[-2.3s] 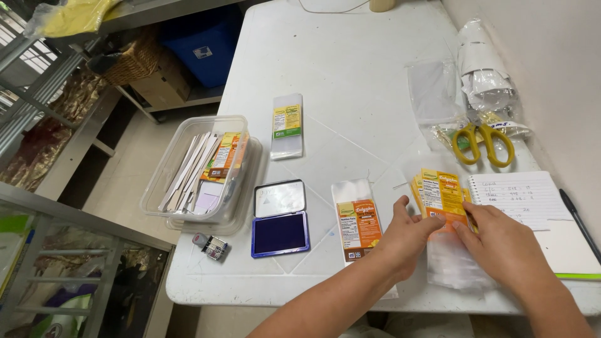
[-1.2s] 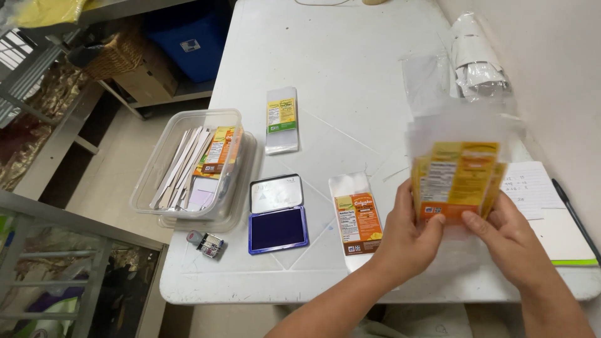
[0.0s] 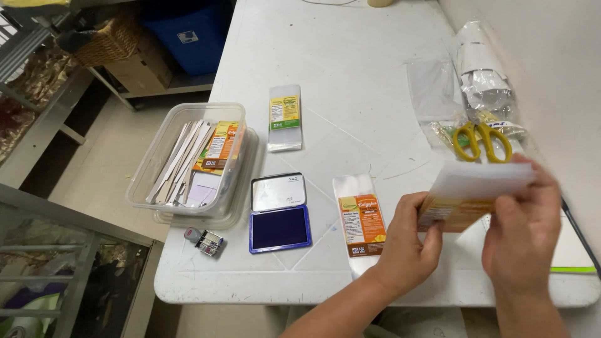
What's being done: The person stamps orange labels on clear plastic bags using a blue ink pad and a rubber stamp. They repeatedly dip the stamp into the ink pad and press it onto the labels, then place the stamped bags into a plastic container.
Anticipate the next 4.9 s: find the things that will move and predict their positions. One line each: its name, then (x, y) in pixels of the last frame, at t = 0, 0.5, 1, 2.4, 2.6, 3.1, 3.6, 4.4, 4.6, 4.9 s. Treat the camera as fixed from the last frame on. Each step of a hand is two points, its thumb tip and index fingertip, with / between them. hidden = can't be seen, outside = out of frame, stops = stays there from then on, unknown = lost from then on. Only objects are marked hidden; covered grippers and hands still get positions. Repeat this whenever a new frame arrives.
stack of clear bags with yellow-orange labels: (470, 204) (464, 210) (470, 210) (333, 111) (320, 109) (324, 112) (323, 116) stops
left hand: (436, 225)/(435, 200) (441, 233)/(428, 194) (443, 232)/(436, 207) (331, 122)/(325, 122) (322, 120)/(313, 119) (317, 132)/(311, 123) (363, 263)/(343, 223) (363, 267)/(353, 238) stops
right hand: (500, 201)/(519, 165) (502, 169)/(507, 144) (535, 201)/(461, 180) (408, 191)/(421, 163) (412, 193)/(424, 165) (398, 203)/(400, 183) (373, 238)/(371, 212) (416, 203)/(388, 185) (420, 223)/(402, 216) (397, 191)/(401, 170)

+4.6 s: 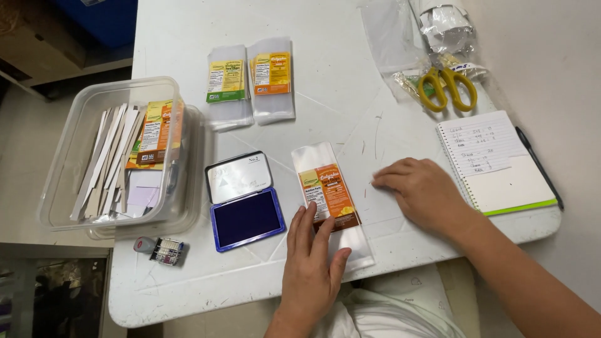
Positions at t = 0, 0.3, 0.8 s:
right hand: (396, 185)/(376, 181) (368, 155)/(369, 130) (429, 229)/(412, 235)

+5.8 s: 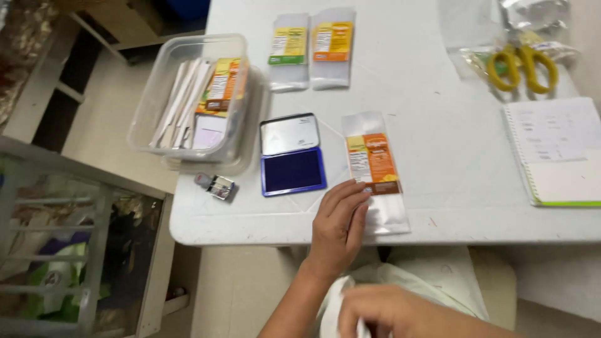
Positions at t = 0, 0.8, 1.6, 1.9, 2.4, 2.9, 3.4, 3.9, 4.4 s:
small rubber date stamp: (216, 185) (214, 187) (276, 192) (286, 187) (281, 169) (291, 154) (292, 156) stops
left hand: (361, 206)/(367, 195) (205, 171)/(195, 172) (263, 174)/(272, 168) (273, 174)/(286, 169) (266, 167)/(267, 155) (289, 158)/(287, 134) (291, 165)/(296, 139) stops
right hand: (355, 329)/(354, 333) (404, 213)/(398, 207) (373, 236)/(369, 212) (371, 235)/(369, 211) (370, 233)/(367, 210) (370, 235)/(367, 210) (371, 235)/(371, 214) stops

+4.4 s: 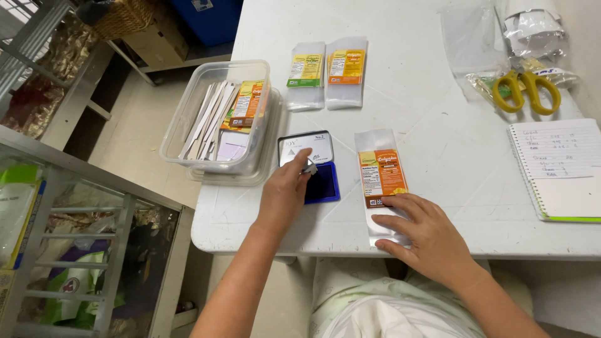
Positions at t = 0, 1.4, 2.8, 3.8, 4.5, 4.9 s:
small rubber date stamp: (307, 166) (364, 174) (377, 184) (288, 163) (291, 171) (292, 172)
left hand: (303, 178)/(310, 154) (358, 175)/(363, 142) (374, 190)/(395, 167) (284, 170)/(285, 138) (287, 179)/(291, 152) (286, 180)/(291, 152)
right hand: (379, 242)/(378, 222) (377, 241)/(377, 218) (374, 240)/(378, 218) (384, 233)/(381, 218) (394, 234)/(384, 223) (418, 226)/(396, 216)

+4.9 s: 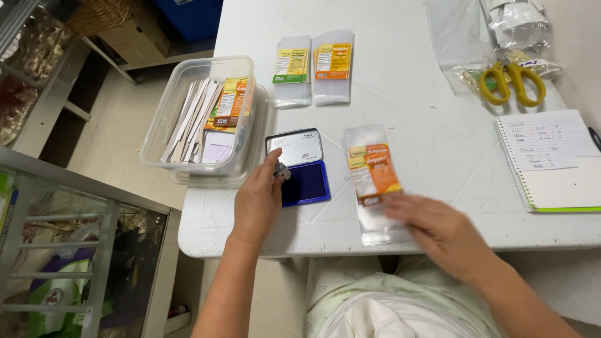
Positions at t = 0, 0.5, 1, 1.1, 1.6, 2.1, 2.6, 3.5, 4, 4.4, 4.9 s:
small rubber date stamp: (281, 171) (280, 170) (282, 172) (286, 174) (283, 169) (360, 167) (363, 166) (370, 176) (305, 145) (282, 169) (287, 172)
clear bag with orange-brown label: (375, 180) (448, 173) (455, 175) stops
clear bag with orange-brown label: hidden (375, 177) (375, 177) (375, 177) (375, 177) (375, 177) (375, 177) (375, 177) (375, 177) (376, 179) (458, 125)
left hand: (275, 179)/(279, 151) (275, 179)/(277, 151) (277, 181)/(281, 154) (277, 181)/(281, 154) (281, 178)/(281, 150) (357, 172)/(369, 138) (360, 168)/(373, 137) (365, 182)/(382, 158) (299, 152)/(293, 120) (279, 176)/(278, 145) (278, 180)/(285, 155)
right hand: (410, 223)/(388, 213) (454, 232)/(448, 207) (383, 239)/(379, 213) (371, 243)/(369, 215) (365, 241)/(364, 215) (364, 241)/(364, 214) (364, 241)/(363, 214) (363, 241)/(363, 215) (366, 241)/(365, 216) (376, 236)/(372, 223) (509, 152)/(514, 142)

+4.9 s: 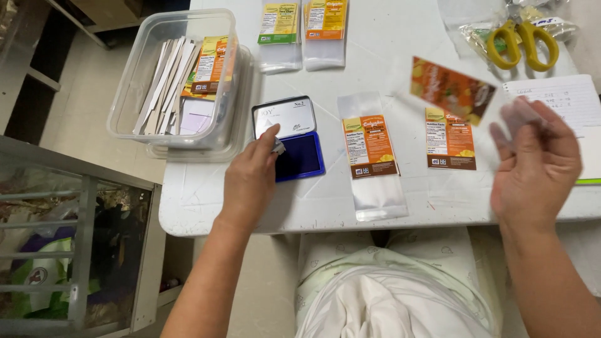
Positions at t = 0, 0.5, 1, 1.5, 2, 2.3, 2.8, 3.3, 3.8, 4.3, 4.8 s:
small rubber date stamp: (276, 146) (273, 146) (275, 146) (356, 142) (361, 142) (362, 142) (366, 152) (344, 129) (264, 141) (270, 146) (308, 134)
clear bag with orange-brown label: (464, 95) (445, 133) (447, 131) (447, 131) (447, 131) (447, 131) (447, 131) (447, 131) (447, 131) (447, 131) hidden
clear bag with orange-brown label: (370, 153) (370, 153) (370, 153) (370, 153) (370, 153) (370, 153) (370, 153) (370, 153) (372, 155) (485, 99) (450, 130)
left hand: (267, 156)/(274, 128) (268, 156)/(270, 126) (273, 154)/(272, 126) (349, 146)/(364, 106) (356, 145)/(375, 109) (358, 145)/(377, 111) (359, 160)/(382, 133) (338, 138)/(340, 99) (262, 149)/(260, 112) (266, 157)/(267, 127) (305, 144)/(308, 111)
right hand: (519, 124)/(527, 113) (458, 190)/(449, 178) (397, 208)/(390, 197) (365, 219)/(366, 194) (366, 219)/(367, 195) (366, 219)/(367, 194) (364, 218)/(365, 194) (364, 221)/(365, 194) (387, 206)/(374, 194) (521, 142)/(522, 123) (413, 204)/(406, 179)

